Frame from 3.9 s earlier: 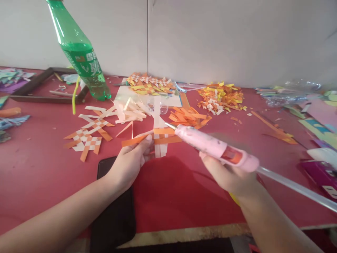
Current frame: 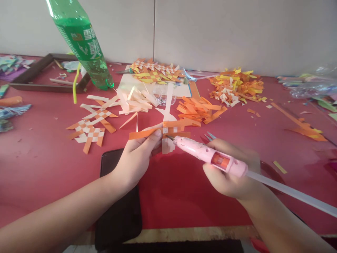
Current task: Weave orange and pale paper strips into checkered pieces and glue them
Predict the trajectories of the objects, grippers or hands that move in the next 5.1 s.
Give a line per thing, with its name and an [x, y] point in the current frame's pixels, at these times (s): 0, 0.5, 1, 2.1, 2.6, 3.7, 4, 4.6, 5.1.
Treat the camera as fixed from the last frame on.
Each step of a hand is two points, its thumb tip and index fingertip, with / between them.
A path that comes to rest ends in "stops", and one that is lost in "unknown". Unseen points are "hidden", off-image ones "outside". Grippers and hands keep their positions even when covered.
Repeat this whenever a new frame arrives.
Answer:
orange and pale woven paper piece: [168, 131] [167, 130] [180, 150] [176, 147] [173, 148] [181, 149] stops
pink hot glue gun: [213, 157] [280, 150] [265, 139] [261, 138] stops
left hand: [159, 130]/[171, 129] [160, 127]/[169, 125] [171, 143]/[180, 146] [175, 142]/[184, 141] [173, 142]/[183, 149] [177, 145]/[173, 144] [179, 149]/[173, 142] [180, 149]/[174, 142] [178, 148]/[172, 135]
right hand: [212, 157]/[217, 165] [254, 148]/[259, 142] [264, 120]/[266, 119] [185, 155]/[175, 150] [181, 157]/[172, 150] [191, 146]/[189, 147] [187, 149]/[186, 150] stops

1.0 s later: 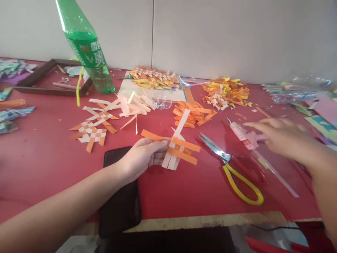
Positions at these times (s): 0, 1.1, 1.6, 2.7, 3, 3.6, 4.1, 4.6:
left hand: [167, 141]/[175, 144] [170, 140]/[178, 140] [169, 141]/[177, 146] [172, 143]/[168, 142] [173, 145]/[168, 140] [174, 146]/[170, 140] [173, 145]/[168, 134] [172, 143]/[165, 132]
right hand: [245, 122]/[248, 121] [179, 152]/[170, 147] [175, 154]/[168, 147] [184, 144]/[183, 145] [181, 146]/[180, 147] [180, 147]/[180, 149] [181, 147]/[180, 148] [184, 145]/[183, 146]

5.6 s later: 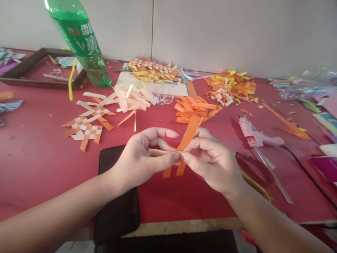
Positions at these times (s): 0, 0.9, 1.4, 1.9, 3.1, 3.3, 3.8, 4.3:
orange and pale woven paper piece: [179, 154] [173, 140] [170, 132] [169, 134] [171, 135] [172, 136] [178, 146] [181, 156]
pink hot glue gun: [253, 136] [253, 136] [239, 145] [226, 154] [219, 157] [238, 143] [245, 137] [243, 136]
left hand: [182, 155]/[174, 139] [169, 134]/[157, 134] [163, 132]/[158, 127] [165, 132]/[159, 129] [172, 140]/[168, 134] [166, 134]/[164, 129] [172, 141]/[168, 134] [177, 148]/[176, 141]
right hand: [182, 154]/[183, 157] [257, 126]/[255, 119] unknown

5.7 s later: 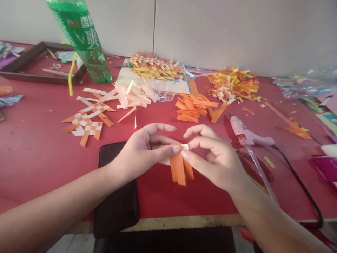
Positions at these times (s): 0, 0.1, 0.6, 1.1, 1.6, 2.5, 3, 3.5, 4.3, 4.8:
orange and pale woven paper piece: [180, 157] [179, 158] [175, 153] [176, 149] [174, 147] [177, 154] [182, 164] [178, 155] [179, 150] [178, 137]
left hand: [182, 147]/[174, 131] [182, 149]/[176, 132] [179, 145]/[173, 137] [177, 140]/[174, 138] [177, 138]/[172, 137] [179, 147]/[177, 143] [189, 163]/[182, 153] [183, 154]/[172, 137] [179, 153]/[175, 146] [178, 142]/[170, 131]
right hand: [183, 152]/[188, 157] [184, 151]/[187, 154] [190, 153]/[187, 153] [188, 152]/[184, 146] [182, 149]/[185, 144] [186, 153]/[186, 151] [183, 149]/[190, 152] [182, 149]/[185, 153] [184, 147]/[185, 149] [189, 140]/[202, 123]

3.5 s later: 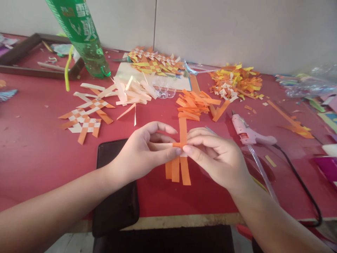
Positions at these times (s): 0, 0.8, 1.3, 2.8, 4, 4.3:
orange and pale woven paper piece: [180, 154] [180, 148] [179, 135] [176, 136] [183, 134] [184, 138]
left hand: [184, 153]/[173, 135] [181, 151]/[176, 144] [179, 141]/[171, 129] [174, 134]/[180, 137] [182, 144]/[179, 134] [181, 141]/[181, 142]
right hand: [184, 148]/[186, 152] [186, 145]/[186, 148] [191, 138]/[204, 121] [184, 153]/[180, 154] [184, 146]/[198, 155] [184, 147]/[197, 157]

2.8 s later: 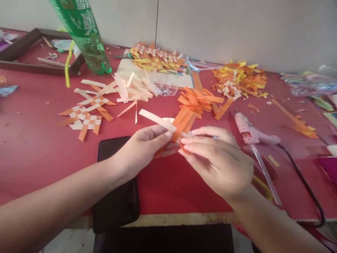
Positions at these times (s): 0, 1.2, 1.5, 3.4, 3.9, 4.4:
orange and pale woven paper piece: [179, 134] [185, 132] [186, 136] [182, 136] stops
pink hot glue gun: [250, 132] [250, 132] [250, 132] hidden hidden [248, 179]
left hand: [176, 132]/[182, 135] [185, 142]/[182, 132] [183, 139]/[183, 140] [179, 134]/[179, 133] [179, 140]/[183, 136] [177, 138]/[182, 133]
right hand: [186, 152]/[182, 152] [186, 144]/[200, 154] [186, 145]/[199, 155] unknown

